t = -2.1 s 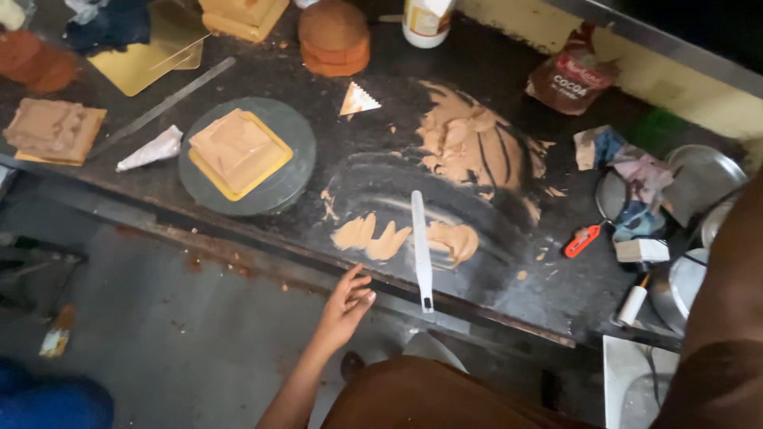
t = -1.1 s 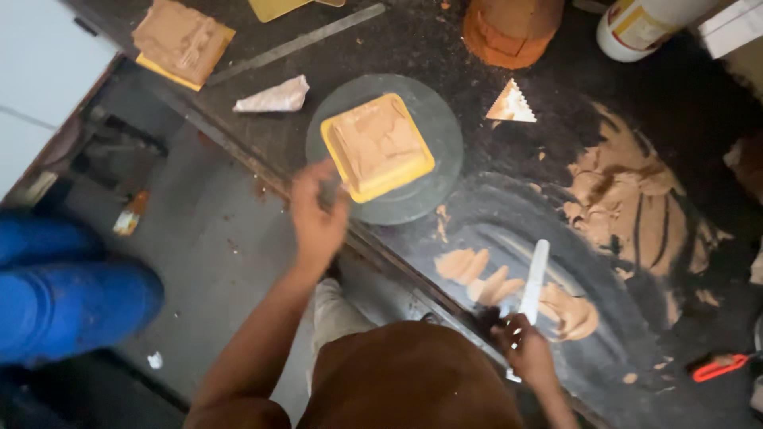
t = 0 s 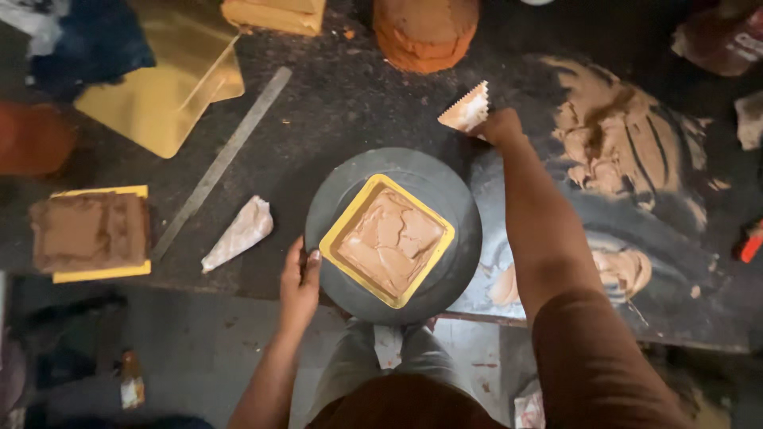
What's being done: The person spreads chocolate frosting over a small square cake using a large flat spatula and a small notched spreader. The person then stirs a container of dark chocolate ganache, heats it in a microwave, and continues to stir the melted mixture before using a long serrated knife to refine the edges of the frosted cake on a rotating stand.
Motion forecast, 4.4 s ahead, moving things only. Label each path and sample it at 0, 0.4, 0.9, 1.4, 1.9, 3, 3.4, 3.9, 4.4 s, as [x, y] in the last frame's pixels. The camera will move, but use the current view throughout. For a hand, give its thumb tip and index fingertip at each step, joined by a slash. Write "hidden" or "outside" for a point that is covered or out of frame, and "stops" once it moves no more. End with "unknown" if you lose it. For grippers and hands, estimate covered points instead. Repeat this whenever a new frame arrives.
square frosted cake on gold board: [389, 238] [368, 221] [384, 211] stops
round grey cake turntable: [393, 236] [377, 217] [390, 210] stops
triangular notched spreader: [469, 111] [514, 150] [569, 243] [489, 228] [457, 229] [539, 212] [519, 243] [476, 244] [460, 280]
large flat metal spatula: [637, 326] [631, 355] stops
left hand: [316, 253]/[308, 235] [300, 251]/[291, 236] [322, 241]/[292, 201] [362, 256]/[304, 197] [356, 262]/[299, 200] [364, 257]/[309, 193] [363, 260]/[312, 193] stops
right hand: [470, 131]/[485, 112] [508, 173]/[508, 156] [554, 229]/[559, 222] [484, 215]/[477, 205] [467, 214]/[460, 207] [526, 206]/[523, 200] [513, 221]/[507, 212] [479, 220]/[473, 209] [469, 251]/[461, 243]

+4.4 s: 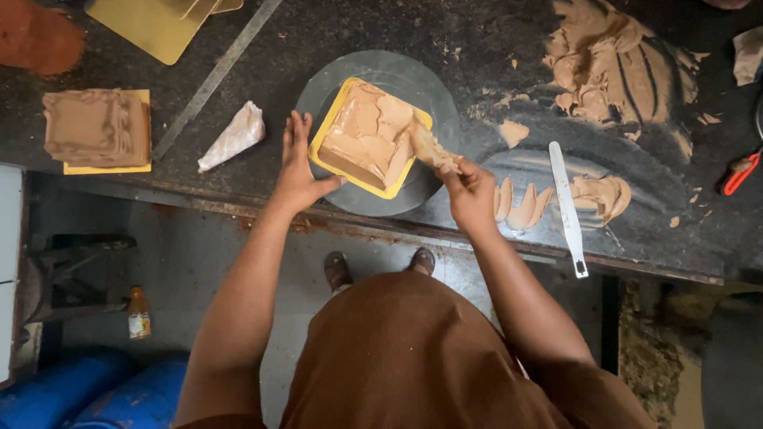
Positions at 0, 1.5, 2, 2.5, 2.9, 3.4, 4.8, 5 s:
square frosted cake on gold board: [371, 136] [371, 136] [371, 136] [371, 136] [383, 129] [369, 125] [368, 117] [368, 117]
round grey cake turntable: [377, 133] [377, 133] [377, 133] [377, 133] [381, 126] [362, 123] [360, 116] [360, 116]
triangular notched spreader: [428, 147] [431, 105] [388, 198] [469, 135] [524, 126] [448, 106] [482, 82] [475, 76]
right hand: [445, 168]/[439, 162] [448, 131]/[441, 127] [419, 212]/[413, 208] [472, 157]/[473, 154] [536, 148]/[533, 145] [462, 128]/[465, 134] [493, 115]/[494, 100] [482, 91]/[483, 86]

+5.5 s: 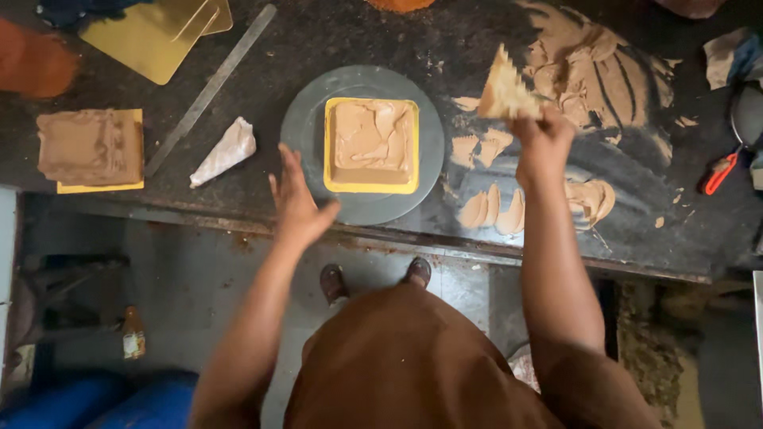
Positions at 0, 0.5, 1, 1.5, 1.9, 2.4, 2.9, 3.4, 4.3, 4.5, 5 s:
square frosted cake on gold board: [371, 143] [372, 134] [360, 129] [360, 129] [360, 129] [348, 120] [352, 142] [342, 148] [338, 140] stops
round grey cake turntable: [362, 145] [367, 143] [354, 137] [354, 137] [354, 137] [344, 132] [360, 154] [351, 158] [347, 150] stops
triangular notched spreader: [505, 91] [456, 132] [427, 129] [393, 179] [448, 116] [437, 67] [446, 126] [402, 132] [356, 213] [385, 187] [435, 110]
left hand: [340, 202]/[281, 147] [344, 185]/[287, 113] [348, 183]/[290, 119] [348, 181]/[286, 119] [342, 184]/[282, 123] [331, 197]/[271, 142] [334, 202]/[275, 137] [334, 202]/[272, 142] [331, 197]/[265, 138] [329, 196]/[264, 135] [332, 199]/[265, 145]
right hand: [521, 113]/[520, 107] [468, 159]/[463, 159] [438, 156]/[437, 163] [408, 191]/[405, 191] [466, 154]/[462, 154] [463, 83]/[463, 87] [465, 153]/[461, 155] [422, 154]/[417, 159] [390, 223]/[381, 214] [414, 204]/[416, 216] [458, 122]/[459, 117]

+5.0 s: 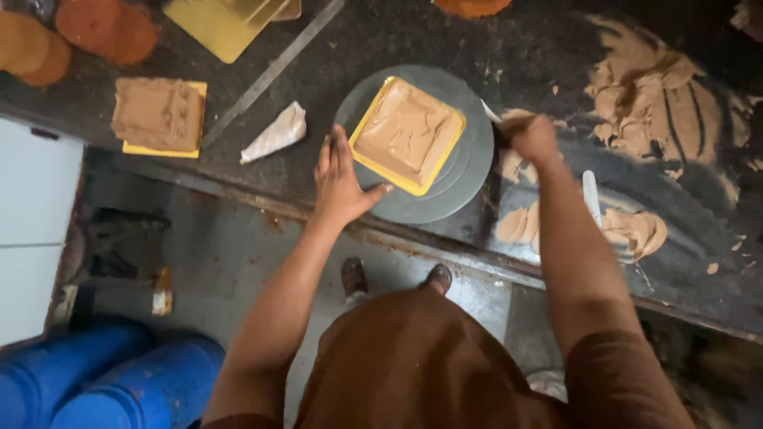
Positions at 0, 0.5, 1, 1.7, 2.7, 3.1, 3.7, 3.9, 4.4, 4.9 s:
square frosted cake on gold board: [405, 133] [415, 148] [405, 145] [405, 140] [419, 152] [419, 147] [419, 147] [419, 147] [418, 134] [431, 136]
round grey cake turntable: [414, 144] [423, 149] [412, 146] [411, 139] [423, 149] [421, 143] [421, 143] [421, 143] [419, 129] [430, 131]
triangular notched spreader: [500, 118] [513, 139] [471, 138] [401, 226] [506, 71] stops
left hand: [388, 189]/[336, 127] [384, 196]/[340, 130] [388, 197]/[337, 133] [387, 193]/[333, 129] [393, 194]/[359, 139] [396, 195]/[360, 141] [397, 196]/[360, 141] [398, 196]/[361, 142] [398, 193]/[349, 145] [390, 172]/[365, 98]
right hand: [518, 134]/[521, 128] [528, 168]/[522, 169] [483, 168]/[477, 170] [435, 242]/[429, 230] [482, 134]/[496, 138] [475, 126]/[488, 129] [469, 151]/[483, 151] [464, 168]/[476, 169] [545, 190]/[555, 177] [509, 153]/[520, 155]

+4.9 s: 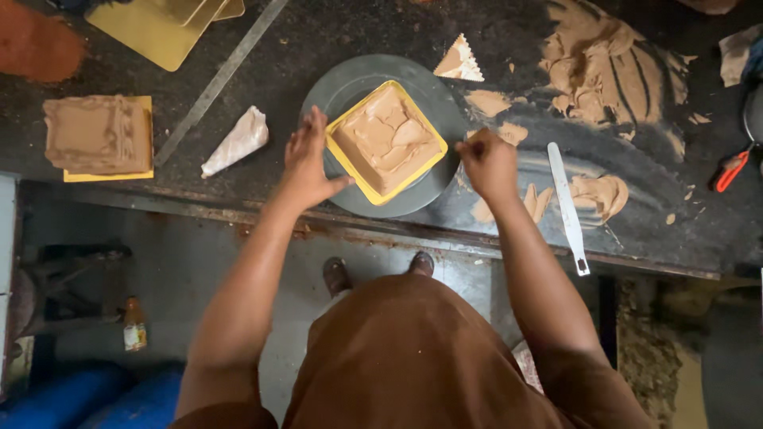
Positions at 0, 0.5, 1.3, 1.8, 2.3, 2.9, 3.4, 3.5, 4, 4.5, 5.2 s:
square frosted cake on gold board: [385, 139] [383, 129] [384, 110] [388, 101] [384, 94] [382, 87] [382, 79] [382, 89] [378, 118] [381, 115] [388, 94]
round grey cake turntable: [383, 135] [377, 125] [376, 111] [380, 106] [377, 101] [374, 96] [375, 91] [378, 103] [383, 133] [387, 127] [392, 105]
left hand: [349, 181]/[311, 109] [364, 177]/[313, 113] [369, 175]/[320, 125] [354, 147]/[314, 72] [363, 147]/[318, 76] [366, 144]/[314, 80] [363, 153]/[311, 90] [358, 154]/[307, 90] [346, 171]/[308, 94] [358, 178]/[304, 108] [358, 171]/[297, 117]
right hand: [462, 146]/[472, 146] [444, 129]/[456, 132] [467, 158]/[475, 151] [462, 116]/[472, 109] [446, 101]/[459, 105] [418, 122]/[428, 125] [483, 122]/[495, 109] [500, 126]/[514, 112] [444, 139]/[453, 139] [438, 124]/[447, 125] [383, 182]/[392, 176]

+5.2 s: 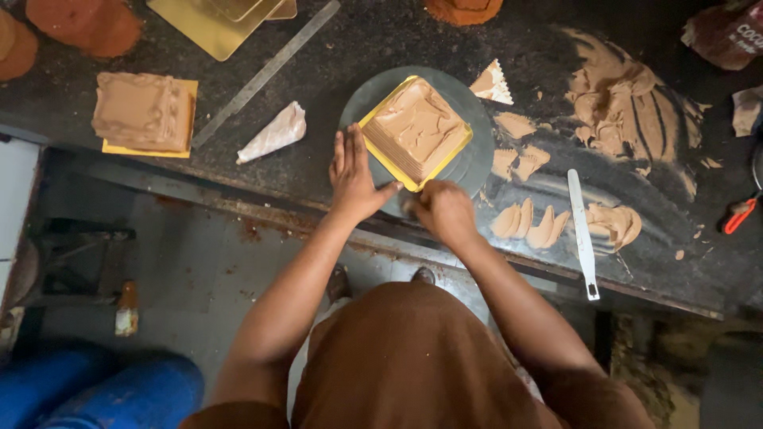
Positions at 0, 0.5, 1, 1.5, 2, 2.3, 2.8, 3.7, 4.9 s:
large flat metal spatula: [583, 234] [583, 234] [593, 238] [592, 242] [670, 229] outside [633, 240] [655, 212] [530, 236]
left hand: [399, 185]/[353, 127] [413, 213]/[413, 176] [496, 288]/[504, 264] [585, 283]/[573, 273] [639, 278]/[634, 281] [708, 315]/[689, 309] [614, 280]/[601, 273] [642, 255]/[632, 256] [528, 271]/[520, 270]
right hand: [421, 199]/[432, 194] [531, 194]/[563, 178] [594, 274]/[617, 269] [590, 295]/[593, 282] [654, 276]/[651, 274] outside [613, 265]/[614, 251] outside/[743, 241] [693, 286]/[694, 273]

